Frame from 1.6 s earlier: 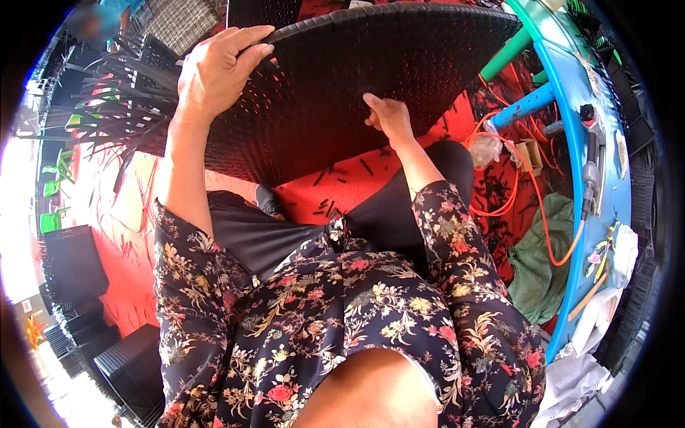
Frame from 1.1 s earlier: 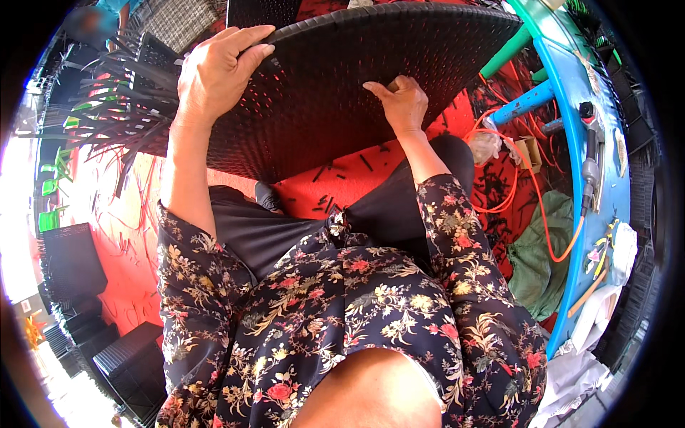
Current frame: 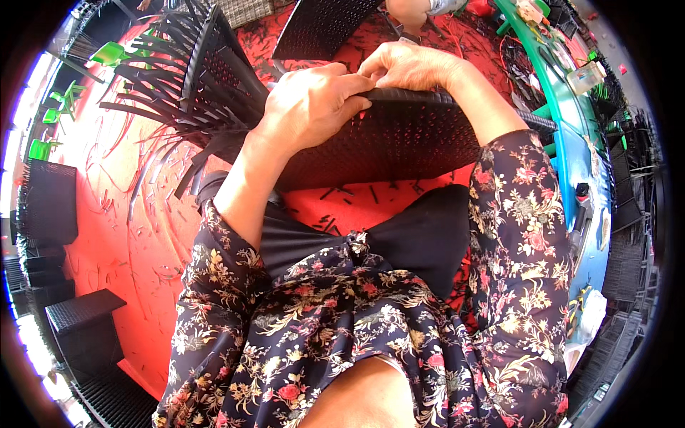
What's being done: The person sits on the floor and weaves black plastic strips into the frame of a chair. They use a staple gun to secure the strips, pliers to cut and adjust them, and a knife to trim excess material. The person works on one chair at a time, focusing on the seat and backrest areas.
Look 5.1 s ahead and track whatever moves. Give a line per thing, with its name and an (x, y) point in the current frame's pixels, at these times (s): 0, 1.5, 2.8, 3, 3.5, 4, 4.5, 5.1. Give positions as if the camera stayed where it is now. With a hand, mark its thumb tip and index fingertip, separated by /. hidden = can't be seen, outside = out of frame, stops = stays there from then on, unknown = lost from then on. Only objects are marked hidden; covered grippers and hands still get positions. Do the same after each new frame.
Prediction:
black woven chair frame: (369, 139) (376, 138) (379, 152) (374, 147) (361, 149) (367, 149) (391, 136) (384, 143)
left hand: (361, 103)/(364, 84) (352, 110)/(371, 89) (362, 124)/(377, 107) (361, 114)/(374, 97) (352, 108)/(363, 87) (365, 115)/(345, 97) (366, 123)/(349, 101) (370, 116)/(367, 98)
right hand: (370, 93)/(359, 86) (370, 96)/(357, 94) (374, 106)/(349, 97) (389, 80)/(372, 68) (373, 119)/(377, 110) (371, 89)/(371, 80) (360, 94)/(364, 97) (405, 89)/(416, 66)

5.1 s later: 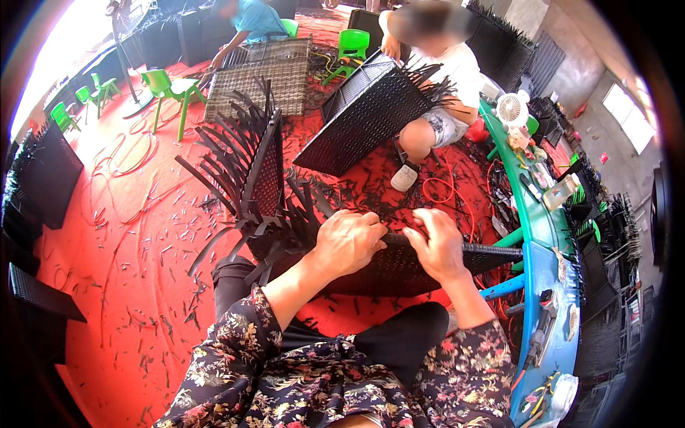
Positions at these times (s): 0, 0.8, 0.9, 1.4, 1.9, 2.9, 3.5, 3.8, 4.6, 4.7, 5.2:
black woven chair frame: (387, 267) (394, 262) (406, 266) (411, 258) (406, 253) (405, 251) (388, 263) (392, 261) (412, 279) (411, 281) (413, 288)
gray pneumatic staple gun: (543, 321) (543, 321) (543, 321) (543, 321) (543, 321) (543, 321) (547, 315) (547, 323) (476, 293) (474, 292) (480, 296)
left hand: (382, 247)/(382, 233) (373, 230)/(368, 217) (361, 227)/(359, 216) (331, 207)/(337, 200) (316, 196)/(320, 188) (310, 192)/(319, 184) (361, 230)/(362, 216) (373, 230)/(374, 218) (411, 255)/(420, 248) (411, 255)/(422, 248) (411, 264)/(417, 259)
right hand: (409, 231)/(419, 215) (459, 248)/(479, 225) (464, 270)/(484, 253) (536, 396)/(540, 394) (531, 409)/(530, 411) (546, 384)/(550, 384) (539, 328)/(549, 327) (537, 329)/(548, 321) (481, 331)/(479, 321) (481, 330)/(477, 319) (483, 328)/(483, 328)

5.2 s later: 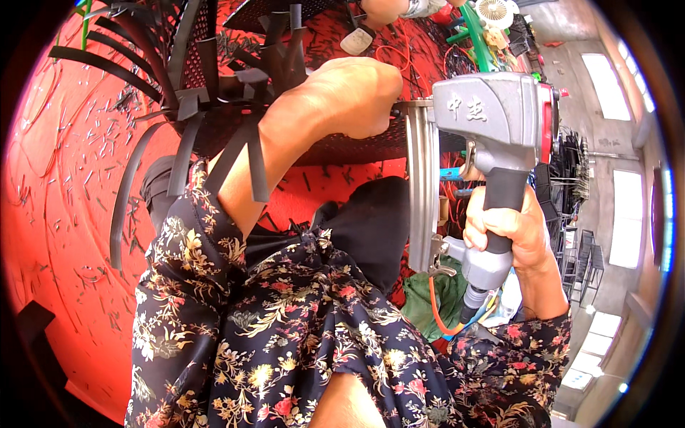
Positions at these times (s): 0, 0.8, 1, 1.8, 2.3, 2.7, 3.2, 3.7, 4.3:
black woven chair frame: (364, 148) (360, 133) (373, 121) (358, 103) (346, 94) (310, 106) (334, 113) (340, 116) (335, 120)
gray pneumatic staple gun: (488, 163) (511, 208) (512, 227) (520, 228) stops
yellow-handled cutting pliers: (530, 300) (530, 300) (530, 300) (520, 288) (515, 287) (547, 263) (491, 81) (457, 69) (442, 75)
left hand: (363, 108)/(370, 103) (334, 80)/(333, 50) (286, 58)/(291, 27) (208, 25)/outside (205, 32)/outside (248, 48)/(263, 3) (319, 34)/(326, 34) (341, 44)/(345, 43) (341, 49)/(347, 47)
right hand: (488, 214)/(483, 214) (503, 216)/(506, 201) (502, 229)/(513, 225) (515, 284)/(520, 289) (507, 279)/(508, 287) (549, 269)/(546, 260) (442, 140)/(452, 76) (450, 126)/(443, 63) (449, 130)/(437, 65)

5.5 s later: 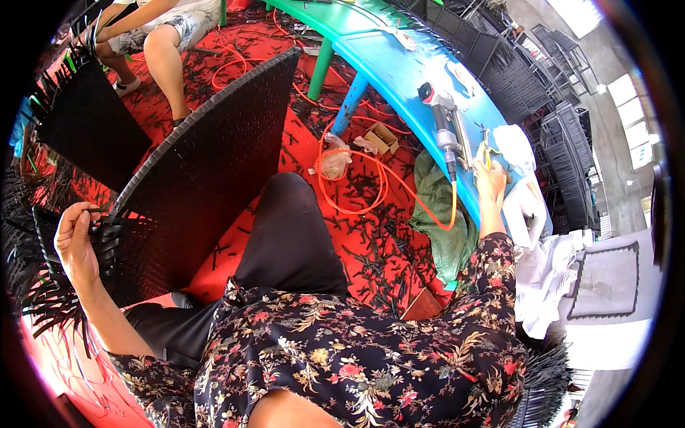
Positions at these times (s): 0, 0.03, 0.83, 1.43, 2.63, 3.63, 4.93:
black woven chair frame: (198, 187) (196, 189) (177, 214) (191, 205) (213, 190) (206, 190) (201, 197)
yellow-handled cutting pliers: (487, 157) (488, 158) (493, 204) stops
left hand: (83, 213)/(86, 202) (84, 216)/(87, 204) (87, 194)/(106, 149) (147, 177)/(145, 167) (169, 202)/(155, 195) (160, 196)/(154, 178) (155, 202)/(154, 180)
right hand: (473, 160)/(487, 159) (479, 162)/(492, 161) (146, 187)/(141, 158) (147, 173)/(144, 165) (140, 158)/(148, 150) (167, 168)/(158, 173) (169, 172)/(165, 182)

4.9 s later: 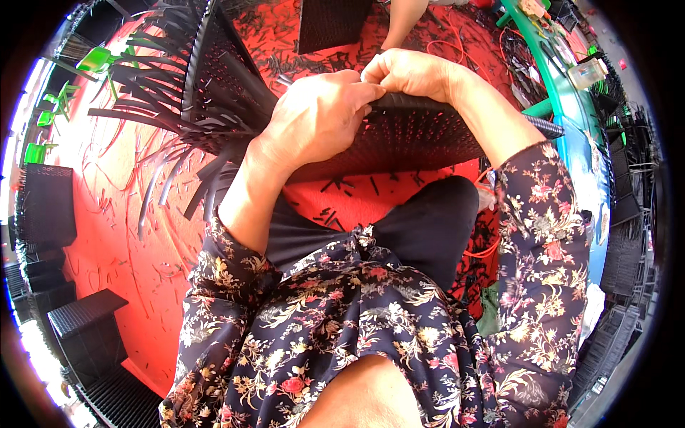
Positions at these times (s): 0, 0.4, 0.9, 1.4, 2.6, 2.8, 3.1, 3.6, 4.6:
black woven chair frame: (385, 137) (371, 150) (366, 145) (374, 151) (389, 141) (390, 138) (397, 134) (400, 140) (353, 121)
gray pneumatic staple gun: (568, 247) (568, 247) (568, 247) (568, 247) (568, 247) (568, 247) (568, 247) (568, 247) (588, 225)
left hand: (360, 107)/(376, 90) (360, 99)/(368, 86) (358, 97)/(370, 81) (366, 108)/(364, 93) (368, 108)/(356, 96) (368, 107)/(355, 93) (367, 109)/(357, 91) (346, 93)/(349, 78) (305, 91)/(303, 77)
right hand: (378, 94)/(365, 98) (375, 119)/(377, 100) (385, 105)/(393, 106) (408, 101)/(412, 107) (376, 91)/(391, 85) (370, 89)/(385, 87) (364, 90)/(367, 94) (450, 75)/(453, 65) (575, 235)/(579, 237)

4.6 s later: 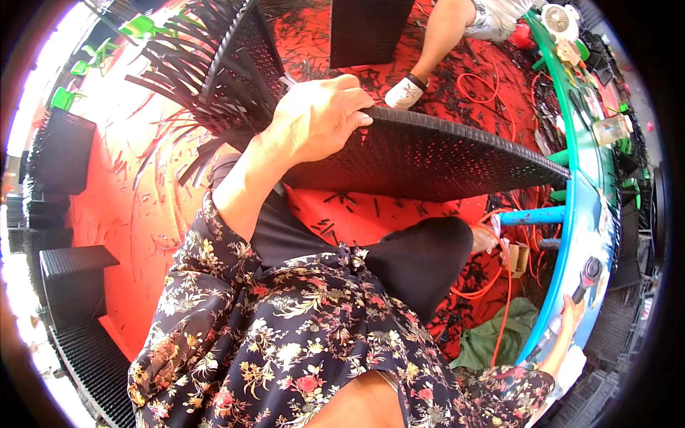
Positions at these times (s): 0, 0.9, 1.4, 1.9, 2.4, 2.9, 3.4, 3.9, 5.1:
black woven chair frame: (401, 158) (411, 180) (421, 185) (430, 190) (433, 175) (435, 162) (418, 143) (394, 155) (439, 165)
gray pneumatic staple gun: (582, 289) (510, 205) (520, 212) (520, 210) (569, 261) (569, 294) stops
wooden-handled hammer: (537, 385) (537, 385) (537, 385) (537, 385) (537, 385) (537, 385) (537, 382) (580, 341) (580, 266)
left hand: (364, 118)/(364, 103) (421, 141)/(431, 135) (428, 146)/(438, 142) (431, 152)/(444, 141) (407, 132)/(403, 123) (331, 95)/(335, 94) (302, 77)/(302, 78) (350, 117)/(362, 101) (375, 109)/(388, 60)
right hand: (568, 296)/(572, 298) (494, 263)/(495, 258) (507, 270)/(508, 263) (514, 261)/(511, 253) (567, 268)/(573, 259) (564, 294)/(574, 298) (523, 383)/(521, 385) (562, 345)/(567, 344) (544, 281)/(564, 268)

